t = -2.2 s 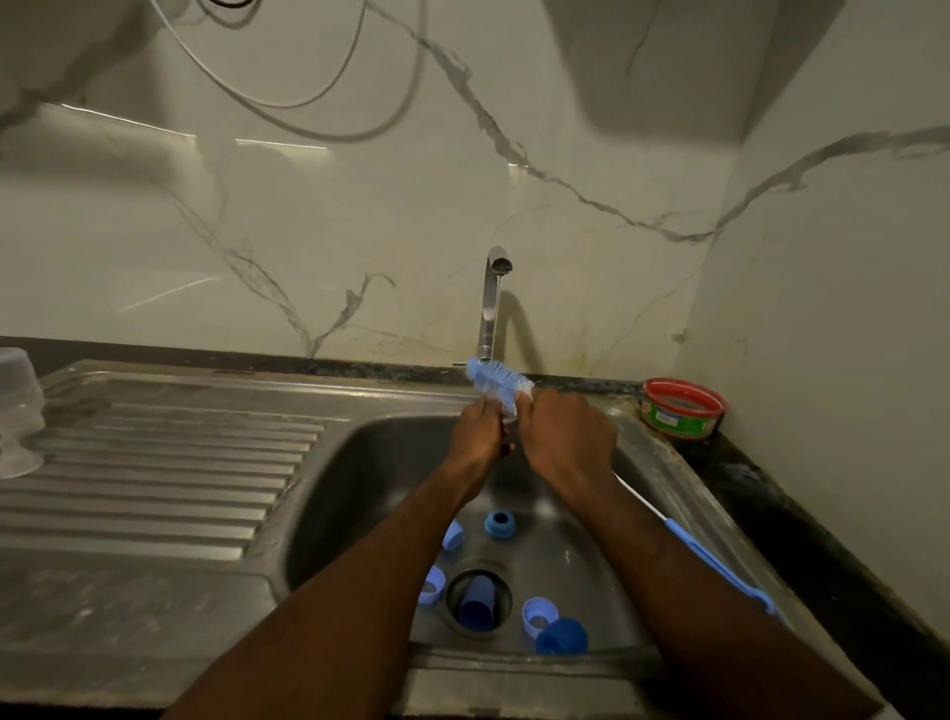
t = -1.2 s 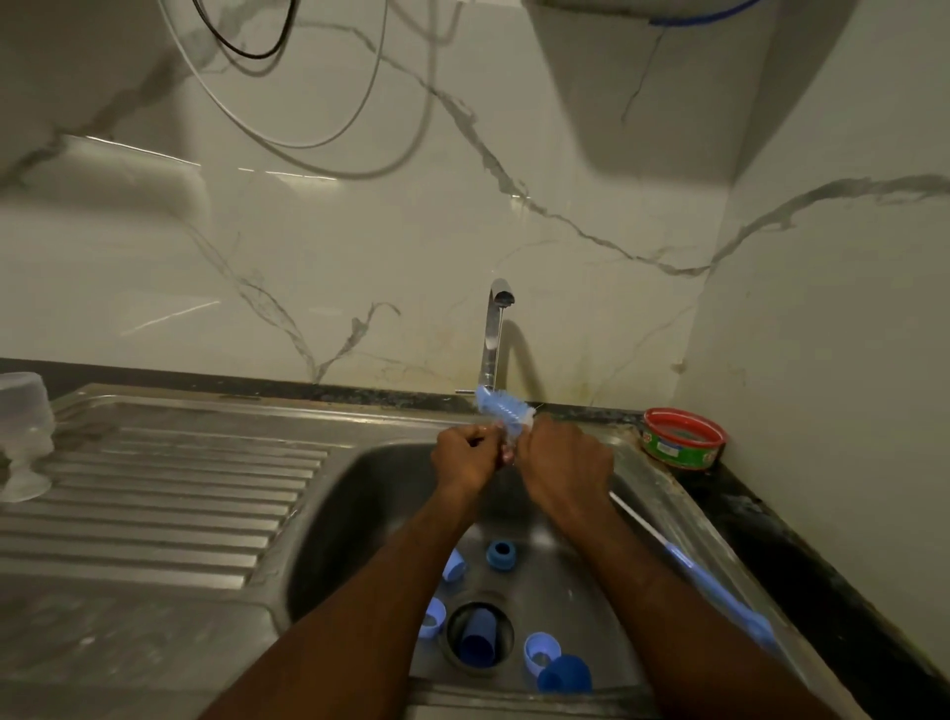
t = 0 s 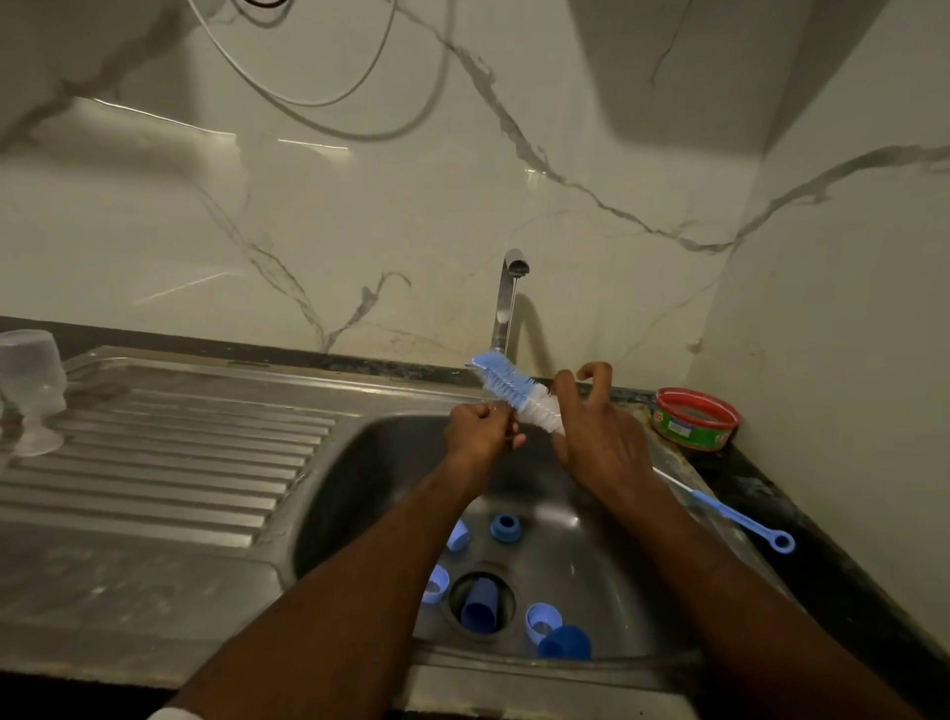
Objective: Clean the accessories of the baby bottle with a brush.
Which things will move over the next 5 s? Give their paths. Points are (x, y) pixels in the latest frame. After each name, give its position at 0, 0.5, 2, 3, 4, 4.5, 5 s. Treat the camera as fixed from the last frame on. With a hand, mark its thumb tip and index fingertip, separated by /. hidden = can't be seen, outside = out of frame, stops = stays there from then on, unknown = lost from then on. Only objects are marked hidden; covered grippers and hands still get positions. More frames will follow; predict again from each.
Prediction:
blue and white bottle brush: (525, 396) (531, 395) (579, 402) (566, 437) (545, 435) (554, 443) (547, 444)
clear bottle nipple: (509, 416) (516, 417) (506, 409) hidden (484, 439) (492, 441) hidden
left hand: (510, 406)/(517, 414) (515, 408)/(520, 410) (519, 421)/(505, 407) (485, 428)/(481, 406) (500, 443)/(498, 427) (507, 446)/(510, 426) (513, 434)/(512, 416)
right hand: (554, 438)/(563, 385) (558, 420)/(563, 404) (600, 417)/(608, 405) (584, 427)/(596, 419) (561, 429)/(563, 417) (549, 456)/(566, 421) (559, 436)/(573, 446)

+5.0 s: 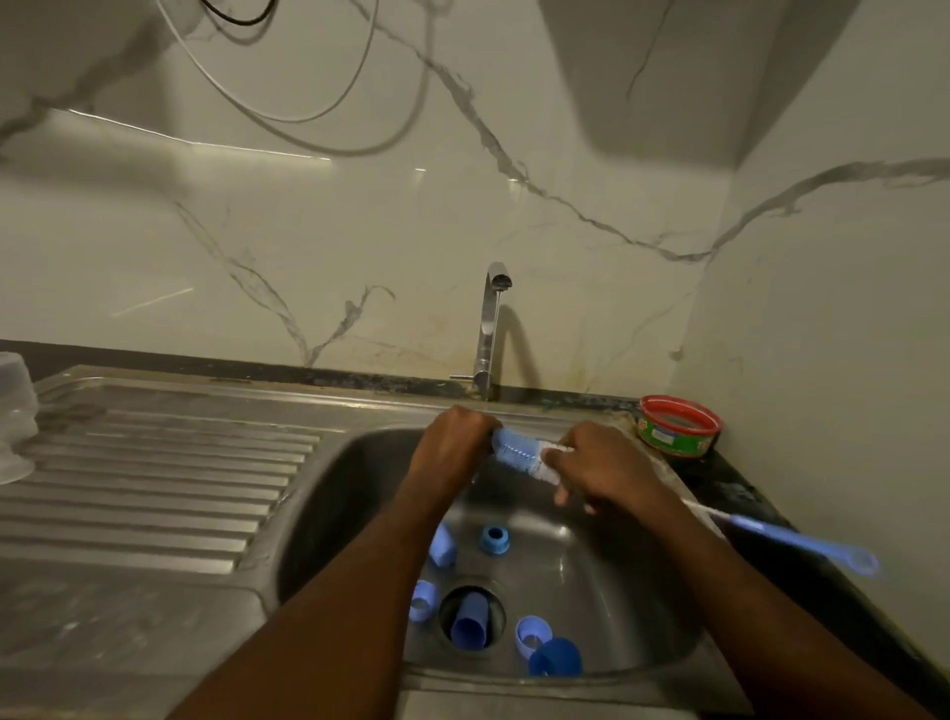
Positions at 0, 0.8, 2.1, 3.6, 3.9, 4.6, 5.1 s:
blue and white bottle brush: (534, 456) (538, 461) (563, 455) (546, 474) stops
clear bottle nipple: hidden hidden (494, 436) (488, 456) (481, 418) (485, 459) (485, 461)
left hand: (500, 446)/(499, 428) (490, 465)/(496, 445) (490, 439)/(489, 425) (493, 456)/(485, 435) (483, 441)/(473, 421) (490, 457)/(482, 453) (490, 452)/(481, 455)
right hand: (545, 448)/(559, 457) (532, 475)/(541, 439) (573, 452)/(568, 479) (547, 478)/(560, 490) stops

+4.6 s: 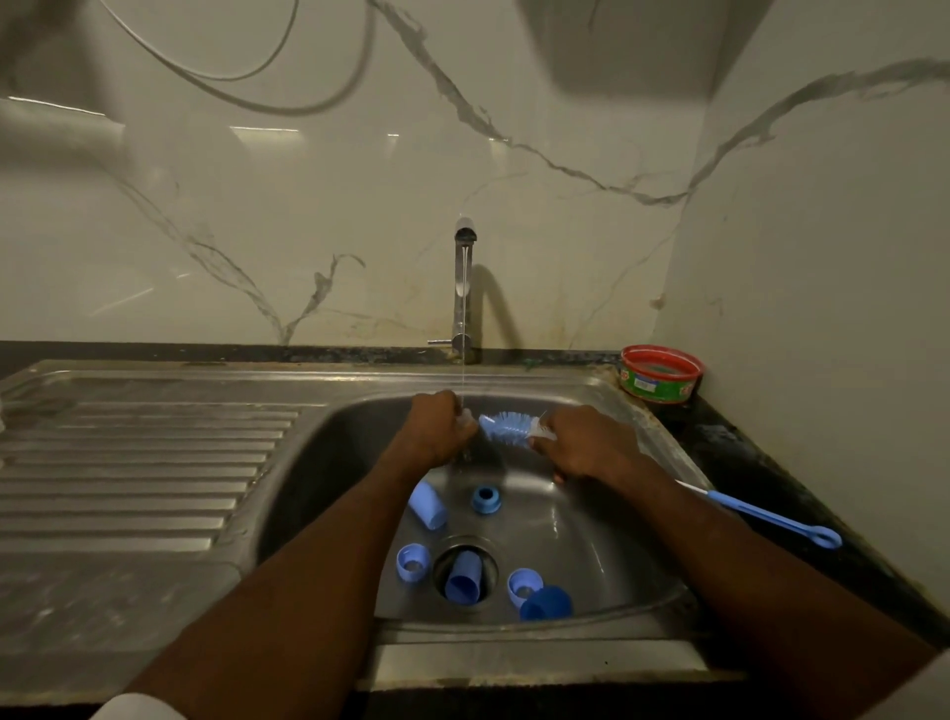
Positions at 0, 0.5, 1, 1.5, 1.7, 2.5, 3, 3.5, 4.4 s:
blue and white bottle brush: (527, 429) (526, 430) (528, 428) (525, 422) (508, 440) (493, 419) (480, 431) (168, 372) (79, 409)
clear bottle nipple: (466, 422) (466, 423) (467, 388) (462, 412) (460, 420) (420, 413) (411, 432) (70, 389) (47, 415)
left hand: (471, 418)/(463, 415) (471, 414)/(462, 417) (468, 394)/(463, 383) (464, 415)/(454, 411) (463, 425)/(450, 404) (427, 414)/(408, 416) (411, 439)/(398, 437) (67, 402)/(54, 378) (10, 411)/outside
right hand: (530, 434)/(541, 442) (530, 435)/(541, 443) (529, 435)/(542, 445) (532, 432)/(540, 421) (518, 455)/(539, 422) (509, 428)/(524, 412) (505, 444)/(514, 428) (194, 375)/(221, 368) (67, 408)/(133, 404)

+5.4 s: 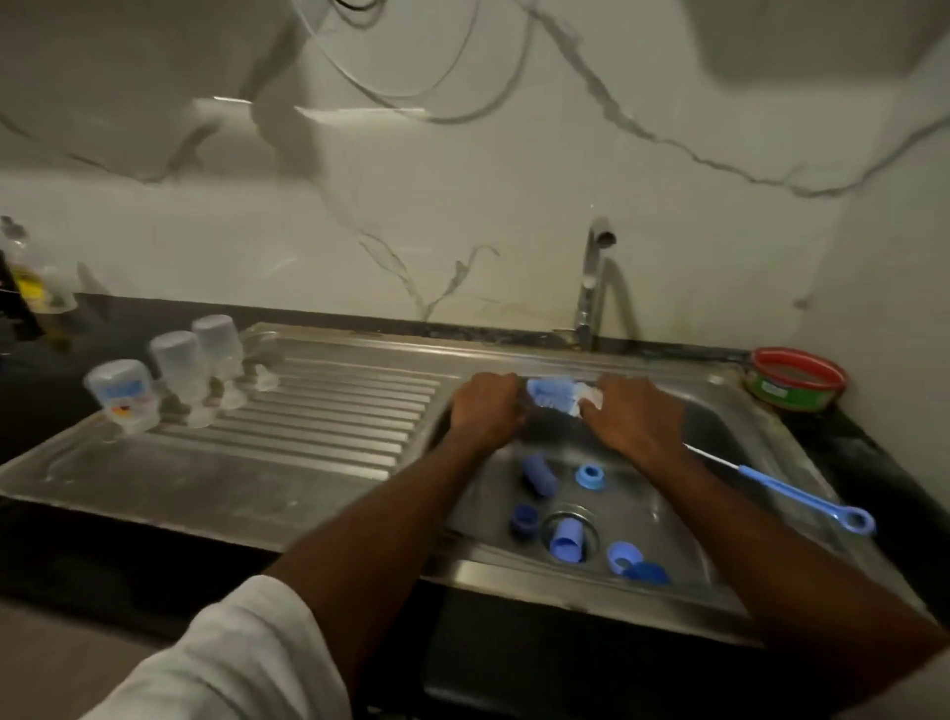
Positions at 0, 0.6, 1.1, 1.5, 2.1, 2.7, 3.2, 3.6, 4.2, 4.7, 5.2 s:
blue and white bottle brush: (570, 395) (621, 456) (635, 456) (623, 462) (635, 377) (631, 364) (637, 353) (634, 357) (618, 373) (611, 384) (616, 364)
light blue bottle screw ring: (524, 520) (524, 520) (585, 408) (579, 371) (571, 369) (596, 363) (618, 365) (622, 380) (587, 387) (593, 385) (600, 383)
left hand: (527, 403)/(515, 395) (558, 518)/(532, 488) (582, 398)/(580, 417) (571, 362)/(592, 373) (567, 370)/(574, 372) (600, 361)/(602, 367) (613, 365)/(621, 372) (619, 378)/(628, 379) (588, 372)/(593, 376) (583, 382)/(586, 388) (601, 374)/(610, 375)
right hand: (582, 395)/(597, 396) (643, 464)/(647, 449) (654, 453)/(656, 441) (650, 460)/(653, 444) (649, 382)/(666, 379) (646, 386)/(661, 363) (655, 364)/(664, 355) (650, 381)/(665, 364) (629, 382)/(643, 368) (622, 390)/(635, 378) (619, 381)/(643, 370)

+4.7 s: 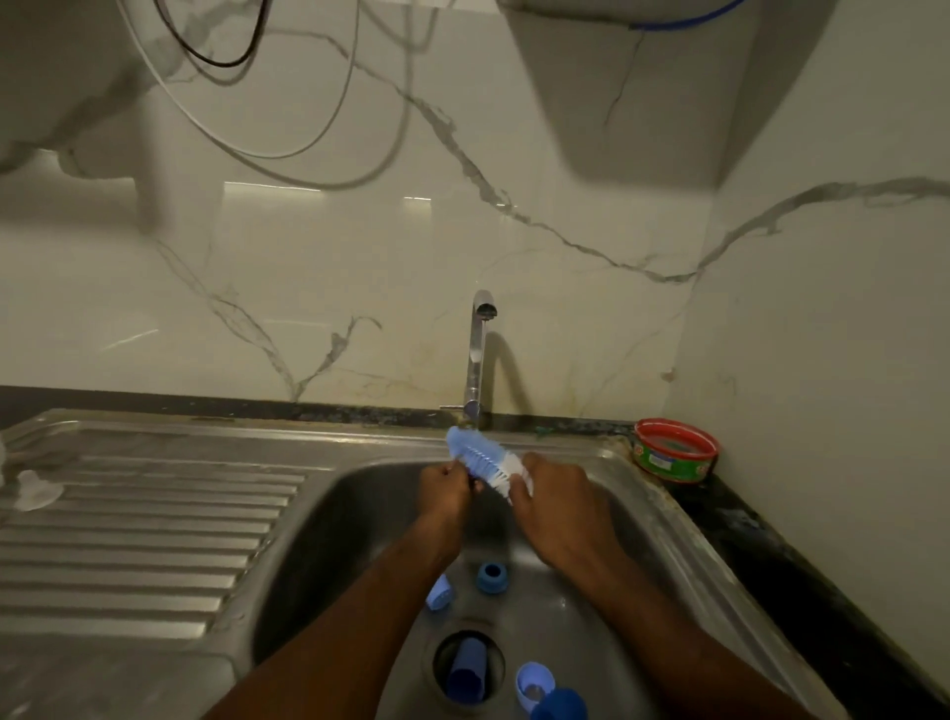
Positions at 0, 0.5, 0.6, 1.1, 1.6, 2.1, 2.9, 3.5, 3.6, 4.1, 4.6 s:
blue and white bottle brush: (502, 466) (505, 444) (516, 429) (529, 442) (527, 430) (525, 449) (505, 441) (507, 439) (507, 437) (505, 430) (500, 432)
light blue bottle screw ring: (483, 468) (490, 466) (513, 457) (492, 438) (511, 451) (490, 447) (501, 458) (510, 467) (511, 469) (496, 446) (475, 442)
left hand: (473, 465)/(476, 471) (491, 456)/(501, 456) (516, 456)/(521, 456) (486, 445)/(497, 441) (513, 458)/(521, 452) (493, 451)/(496, 447) (491, 457)/(496, 461) (508, 471)/(509, 480) (509, 468)/(509, 478) (494, 450)/(503, 457) (468, 446)/(488, 444)
right hand: (514, 473)/(526, 457) (510, 463)/(533, 448) (531, 451)/(551, 443) (550, 449)/(559, 452) (542, 454)/(558, 444) (542, 462)/(554, 453) (515, 483)/(535, 456) (521, 470)/(557, 459) (525, 471)/(555, 457) (516, 468)/(531, 440) (520, 442)/(528, 437)

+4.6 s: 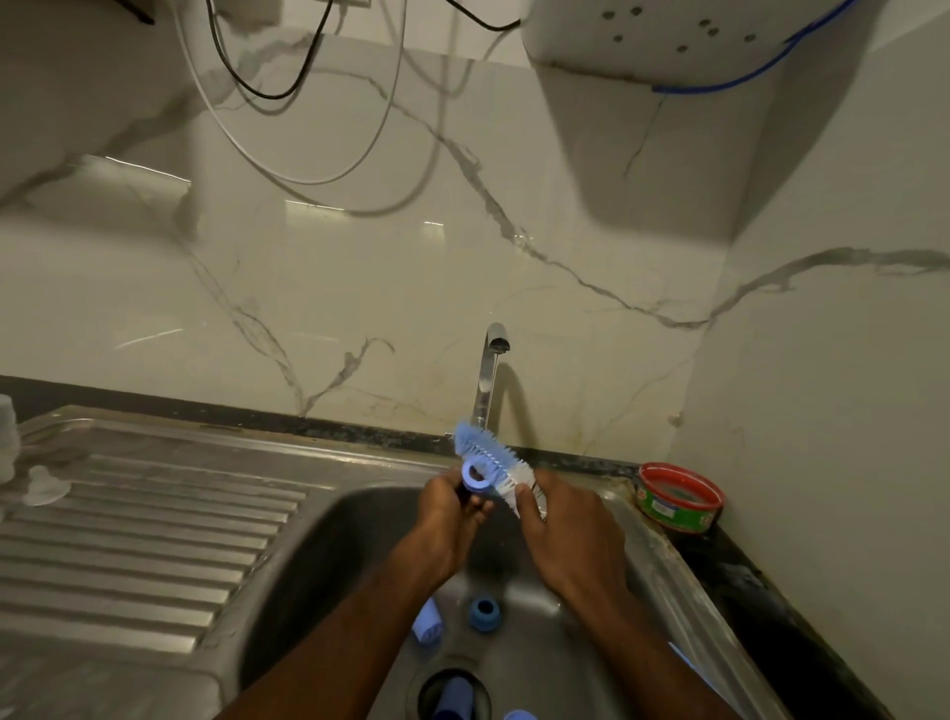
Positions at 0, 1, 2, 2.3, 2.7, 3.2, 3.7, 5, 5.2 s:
blue and white bottle brush: (505, 466) (509, 466) (512, 440) (503, 455) (538, 470) (532, 485) (518, 499) (529, 506) (534, 495)
light blue bottle screw ring: (478, 474) (486, 485) (508, 465) (495, 466) (480, 467) (474, 472) (467, 478) (476, 480) (477, 482)
left hand: (471, 477)/(491, 477) (476, 469)/(493, 479) (502, 468)/(510, 466) (492, 472)/(512, 471) (465, 455)/(490, 464) (485, 464)/(482, 464) (468, 456)/(475, 452) (472, 460)/(477, 463) (473, 463)/(481, 470)
right hand: (524, 478)/(531, 474) (522, 477)/(529, 474) (518, 467)/(538, 457) (512, 467)/(524, 465) (553, 492)/(565, 482) (543, 492)/(555, 487) (530, 503)/(539, 487) (536, 506)/(549, 491) (546, 495)/(561, 480)

